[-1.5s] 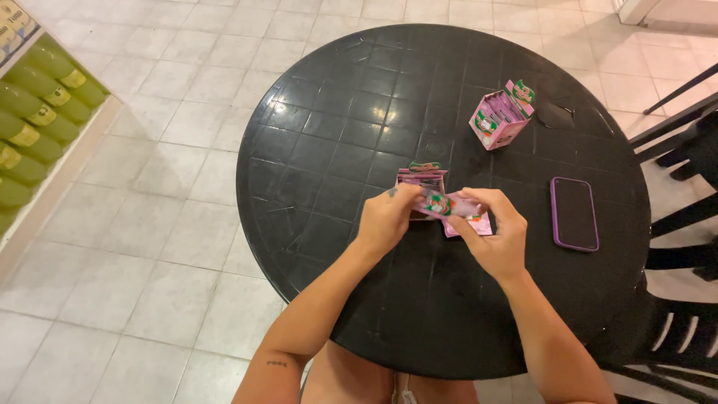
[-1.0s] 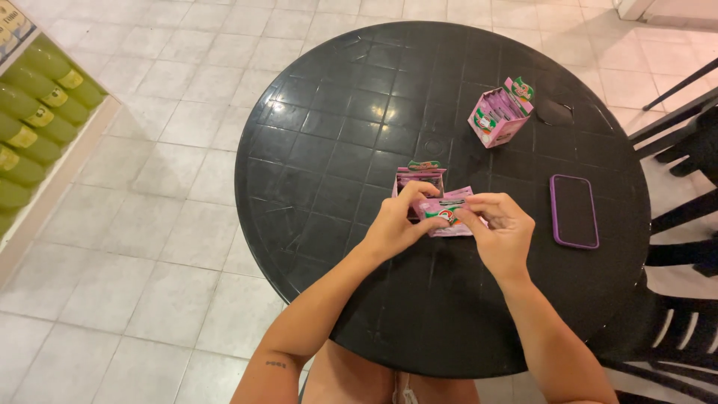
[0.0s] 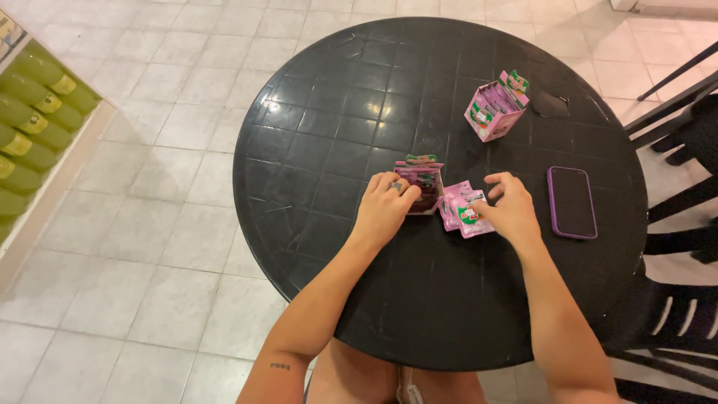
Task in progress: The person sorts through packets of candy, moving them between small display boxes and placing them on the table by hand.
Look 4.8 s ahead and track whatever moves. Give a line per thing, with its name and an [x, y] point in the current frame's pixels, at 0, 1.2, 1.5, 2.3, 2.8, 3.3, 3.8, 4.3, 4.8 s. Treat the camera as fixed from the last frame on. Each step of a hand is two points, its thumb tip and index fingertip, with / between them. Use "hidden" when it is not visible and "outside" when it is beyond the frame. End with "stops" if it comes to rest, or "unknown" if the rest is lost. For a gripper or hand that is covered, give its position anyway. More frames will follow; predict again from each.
pink candy packet: [473, 215] [486, 250] stops
pink candy packet: hidden [449, 202] [446, 210] [441, 219] [437, 217] [467, 194] [468, 209] [470, 225] [470, 225]
left hand: [412, 190]/[411, 197] [448, 212]/[434, 218] [450, 213]/[448, 214] [426, 191]/[425, 194] [418, 188]/[412, 183] [416, 186]/[414, 180] [412, 200]/[408, 197] [415, 189]/[409, 195] [414, 187]/[412, 189]
right hand: [476, 208]/[487, 184] [468, 198]/[476, 202] [451, 217]/[458, 213] [435, 240]/[437, 219] [430, 234]/[431, 213] [473, 207]/[480, 187] [482, 220]/[488, 191] [435, 210]/[431, 191] [431, 212]/[444, 185]

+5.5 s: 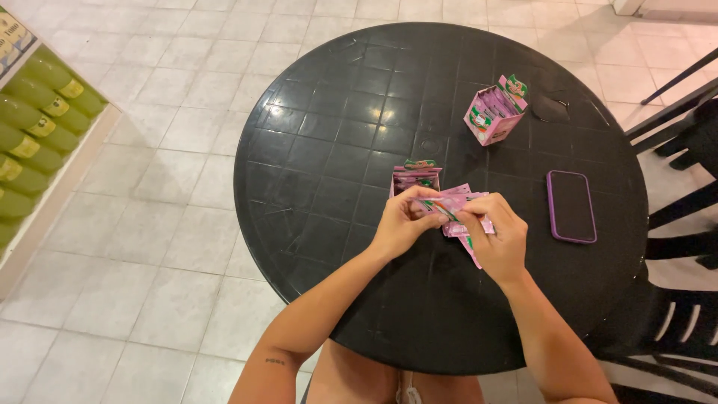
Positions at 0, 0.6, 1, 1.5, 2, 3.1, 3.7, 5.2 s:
pink candy packet: [442, 209] [454, 205] [455, 211] [467, 199] [461, 212] [459, 227] stops
left hand: [444, 220]/[439, 197] [455, 225]/[450, 198] [441, 214]/[441, 188] [412, 189]/[415, 177] [410, 192]/[410, 197] [446, 218]/[434, 188] [455, 226]/[446, 193] [413, 190]/[407, 195]
right hand: [457, 209]/[462, 215] [475, 197]/[478, 205] [465, 209]/[474, 188] [477, 202]/[487, 185] [469, 213]/[477, 184] [472, 195]/[480, 202] [478, 194]/[482, 202] [435, 212]/[431, 191]

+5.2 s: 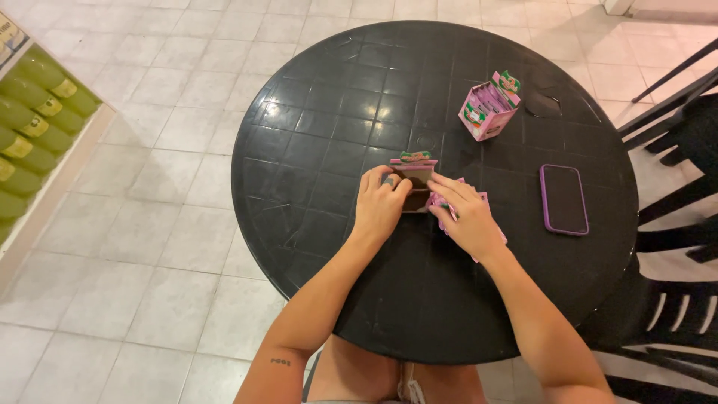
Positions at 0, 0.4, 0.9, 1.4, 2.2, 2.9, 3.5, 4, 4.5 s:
pink candy packet: hidden hidden hidden hidden hidden [468, 217] [469, 216] [470, 216] [481, 211]
pink candy packet: hidden [416, 184] [438, 191] [438, 202] [441, 198] [451, 162] [410, 175] [410, 182] [410, 182]
left hand: [409, 184]/[404, 189] [406, 179]/[404, 183] [416, 188]/[415, 187] [445, 209]/[445, 206] [419, 193]/[421, 193] [405, 196]/[369, 138] [405, 186]/[397, 176] stops
right hand: [431, 205]/[427, 184] [437, 203]/[440, 168] [434, 203]/[441, 189] [447, 204]/[450, 203] [449, 213]/[456, 209] [470, 163]/[474, 156] [421, 175]/[422, 170] [475, 226]/[470, 190] [483, 194]/[481, 187]

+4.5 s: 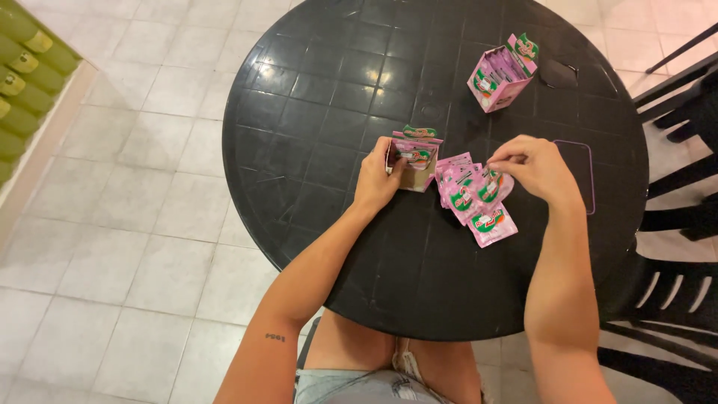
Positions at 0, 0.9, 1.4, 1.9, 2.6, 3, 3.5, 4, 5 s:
pink candy display box: [414, 162] [413, 164] [413, 162] [415, 162] [406, 157] [405, 158] [401, 157] stops
pink candy packet: [462, 199] [462, 199] [462, 199] [462, 199] [443, 225] [426, 211] [399, 131] [389, 133] hidden
pink candy packet: [489, 187] [422, 140] [416, 149] hidden hidden hidden hidden hidden hidden
left hand: [405, 160]/[397, 152] [405, 160]/[400, 149] [410, 164]/[402, 147] [408, 167]/[402, 148] [399, 160]/[390, 142] [400, 161]/[391, 143] [394, 159]/[384, 140] stops
right hand: [492, 169]/[490, 161] [451, 135]/[447, 137] [439, 141]/[434, 149] [447, 161]/[449, 157] [450, 249]/[444, 198] [432, 204]/[428, 200] [416, 123]/[411, 118] [397, 134]/[398, 121] [490, 194]/[486, 175]

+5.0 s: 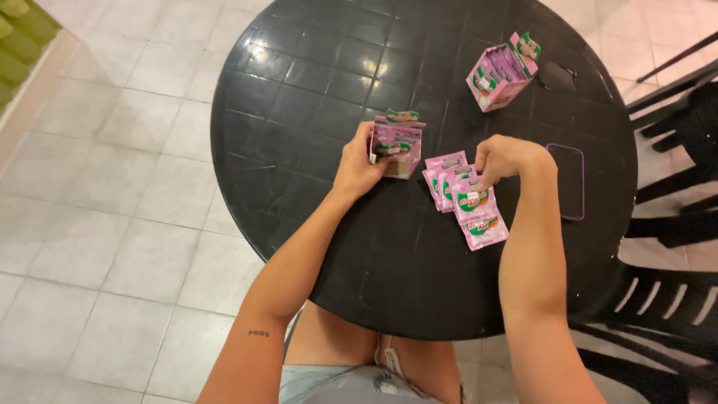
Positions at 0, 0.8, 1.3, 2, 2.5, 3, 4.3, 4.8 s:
pink candy packet: [472, 198] [405, 119] [403, 125] [394, 137] hidden hidden hidden hidden
pink candy packet: [448, 189] [448, 189] [448, 189] [448, 189] [457, 190] [433, 127] hidden hidden
left hand: [391, 158]/[383, 130] [390, 156]/[383, 130] [390, 157]/[382, 129] [392, 160]/[387, 126] [393, 163]/[387, 129] [388, 163]/[387, 129] [397, 173]/[388, 124] [395, 171]/[384, 121]
right hand: [484, 193]/[481, 173] [435, 118]/[433, 109] [427, 122]/[421, 126] [410, 143]/[411, 134] [473, 187]/[473, 169] [458, 120]/[468, 119] [453, 163]/[452, 144] [460, 172]/[461, 165]

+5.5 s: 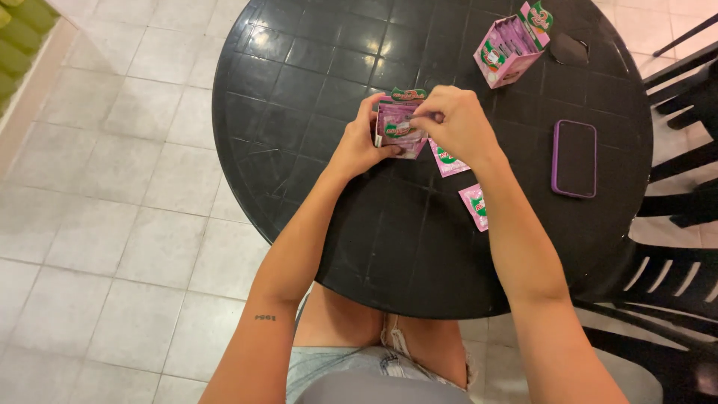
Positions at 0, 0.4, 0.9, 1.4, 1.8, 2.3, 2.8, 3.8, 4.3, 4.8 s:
pink candy packet: [476, 206] [476, 206] [476, 206] [476, 206] [476, 206] [476, 206] [476, 206] [430, 125] [411, 84] [416, 100]
pink candy packet: [449, 159] [449, 159] [453, 159] [405, 124] [405, 119] [399, 131] [398, 127] hidden hidden hidden
left hand: [400, 153]/[384, 96] [400, 157]/[386, 95] [398, 158]/[385, 97] [399, 157]/[387, 98] [401, 158]/[388, 98] [401, 161]/[388, 98] [404, 161]/[392, 97] [397, 159]/[388, 107] [390, 151]/[385, 121] [391, 151]/[385, 120]
right hand: [413, 124]/[414, 119] [421, 120]/[427, 120] [464, 168]/[460, 140] [429, 123]/[431, 118] [432, 117]/[429, 117] [414, 133]/[412, 133] [413, 137]/[414, 132] [442, 128]/[451, 112] [426, 87]/[438, 81] [427, 103]/[429, 95]

